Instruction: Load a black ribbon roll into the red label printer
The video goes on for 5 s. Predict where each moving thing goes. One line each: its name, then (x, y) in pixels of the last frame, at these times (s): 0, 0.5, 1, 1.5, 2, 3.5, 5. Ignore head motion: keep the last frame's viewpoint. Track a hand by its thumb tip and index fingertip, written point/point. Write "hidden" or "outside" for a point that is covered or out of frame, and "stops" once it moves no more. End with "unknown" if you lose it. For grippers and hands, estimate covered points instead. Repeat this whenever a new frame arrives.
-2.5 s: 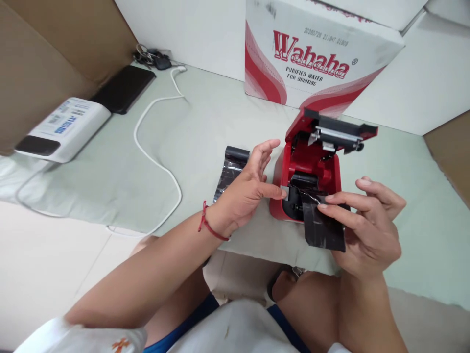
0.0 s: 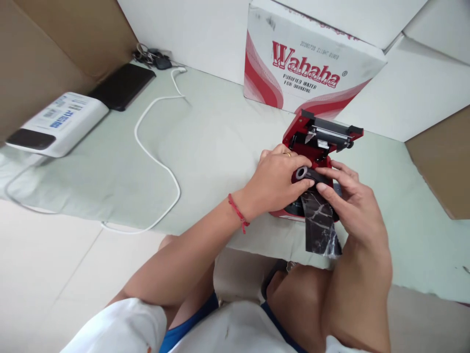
red label printer with black lid: (310, 165) (310, 165) (310, 165) (308, 164) (310, 171) (308, 178) (308, 178)
black ribbon roll with crinkled tail: (308, 178) (304, 175) (304, 186) (308, 184) (331, 212) (319, 186) (317, 207)
left hand: (309, 180)/(310, 171) (313, 252)/(326, 208) (310, 214)/(306, 219) (313, 219)/(320, 213) (315, 222)/(321, 222) (279, 185)/(283, 141) (298, 196)/(313, 191)
right hand: (315, 184)/(313, 171) (308, 174)/(304, 165) (311, 169)/(307, 165) (361, 153)/(358, 130) (374, 169)/(337, 171) (318, 195)/(321, 178) (334, 262)/(322, 239)

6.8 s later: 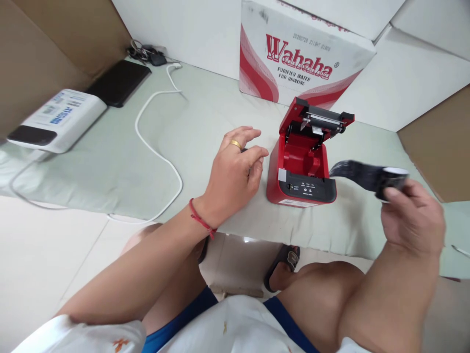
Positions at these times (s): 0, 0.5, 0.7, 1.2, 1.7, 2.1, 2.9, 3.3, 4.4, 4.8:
red label printer with black lid: (303, 164) (303, 164) (303, 164) (303, 164) (303, 164) (303, 164) (303, 164) (297, 153) (300, 160) (300, 160)
black ribbon roll: (389, 183) (328, 175) (310, 187) (303, 171) (305, 168) (302, 163) (295, 166) (305, 175) (318, 183) (318, 183)
left hand: (255, 157)/(266, 158) (283, 175)/(298, 167) (301, 203)/(322, 168) (311, 203)/(316, 203) (317, 205)/(322, 205) (319, 202)/(321, 205) (315, 200)/(320, 203) (313, 208)/(323, 208) (284, 168)/(291, 151) (277, 165)/(273, 129)
right hand: (377, 188)/(379, 180) (323, 187)/(325, 181) (314, 179)/(305, 163) (313, 163)/(301, 161) (304, 166)/(304, 164) (301, 161)/(298, 158) (363, 117)/(360, 108) (362, 136)/(335, 126) unknown

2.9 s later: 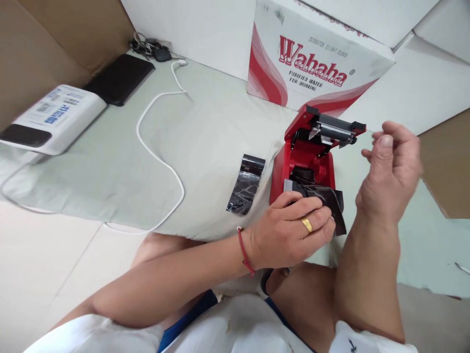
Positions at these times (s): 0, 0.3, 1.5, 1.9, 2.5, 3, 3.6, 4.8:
red label printer with black lid: (308, 165) (310, 171) (312, 177) stops
black ribbon roll: (305, 181) (317, 193) (332, 205) (332, 205) (332, 205) (310, 183) (312, 174) (354, 213)
black ribbon roll with crinkled tail: (250, 172) (250, 172) (250, 172) (250, 172) (250, 172) (250, 172) (260, 166) (279, 152)
left hand: (327, 223)/(332, 225) (326, 233)/(336, 233) (295, 185)/(304, 168) (286, 179)/(285, 143) (286, 187)/(280, 161) (278, 183)/(287, 195) (248, 171)/(263, 163) (272, 125)/(270, 138)
right hand: (383, 137)/(379, 124) (381, 157)/(350, 142) unknown

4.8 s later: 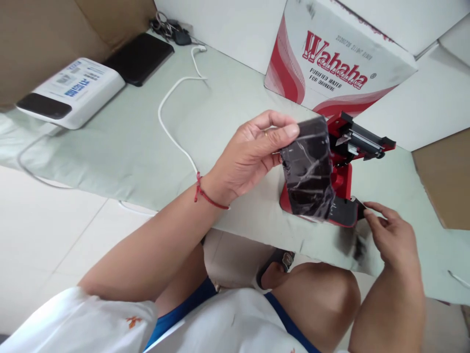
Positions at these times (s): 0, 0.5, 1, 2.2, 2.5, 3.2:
black ribbon roll: (360, 214) (344, 237) stops
black ribbon roll with crinkled tail: (307, 145) (329, 191) (337, 181) (326, 185) (325, 186) (341, 191)
left hand: (302, 118)/(295, 132) (343, 208)/(331, 183) (307, 207)/(334, 208) (336, 212)/(335, 217) (342, 219)/(338, 223) (330, 178)/(333, 172)
right hand: (362, 207)/(364, 205) (338, 205)/(342, 168) (337, 189)/(331, 174) (423, 152)/(417, 144) (400, 154)/(396, 136) (367, 197)/(346, 189)

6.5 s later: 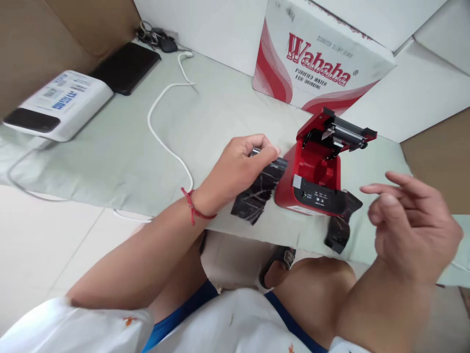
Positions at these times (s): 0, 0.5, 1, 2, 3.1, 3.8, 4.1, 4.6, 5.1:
black ribbon roll: (345, 214) (352, 205) (327, 174) (312, 182) (315, 181) (315, 181) (315, 181) (314, 176) (396, 201)
black ribbon roll with crinkled tail: (269, 169) (261, 171) (254, 172) (254, 172) (254, 172) (254, 172) (254, 172) (254, 172) (251, 177)
left hand: (282, 152)/(271, 165) (270, 157)/(266, 141) (297, 202)/(323, 188) (325, 221)/(329, 233) (308, 178)/(304, 155) (298, 182)/(292, 145) (302, 182)/(298, 157) (273, 153)/(270, 149) (249, 168)/(256, 155)
right hand: (368, 191)/(373, 175) (352, 206)/(356, 197) (331, 180)/(327, 167) (378, 141)/(368, 126) (348, 198)/(331, 183) (344, 229)/(321, 210) (334, 179)/(323, 181) (314, 176)/(306, 168) (391, 204)/(388, 192)

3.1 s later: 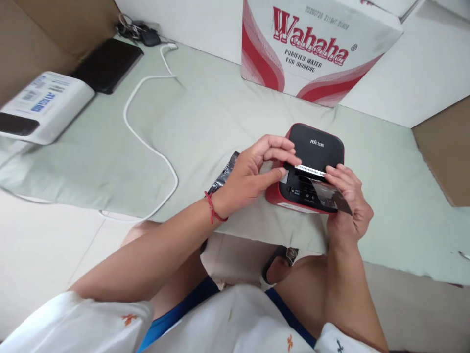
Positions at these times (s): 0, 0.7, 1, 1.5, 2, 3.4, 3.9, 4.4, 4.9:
black ribbon roll: (329, 194) (329, 194) (329, 194) (308, 169) (401, 194) (331, 238) stops
black ribbon roll with crinkled tail: (231, 165) (231, 165) (231, 165) (231, 165) (237, 173) (320, 177) (306, 166) (295, 173) (298, 184)
left hand: (294, 171)/(291, 147) (286, 177)/(279, 136) (289, 177)/(285, 148) (256, 146)/(254, 142) (237, 164)/(246, 150) (275, 194)/(296, 187) (298, 202)/(298, 203) (301, 205)/(302, 209) (307, 207)/(311, 213)
right hand: (343, 192)/(324, 177) (335, 229)/(311, 208) (326, 172)/(317, 174) (309, 169)/(301, 161) (394, 199)/(393, 184) (318, 190)/(314, 168) (308, 168)/(301, 159) (323, 146)/(312, 145) (374, 129)/(352, 129)

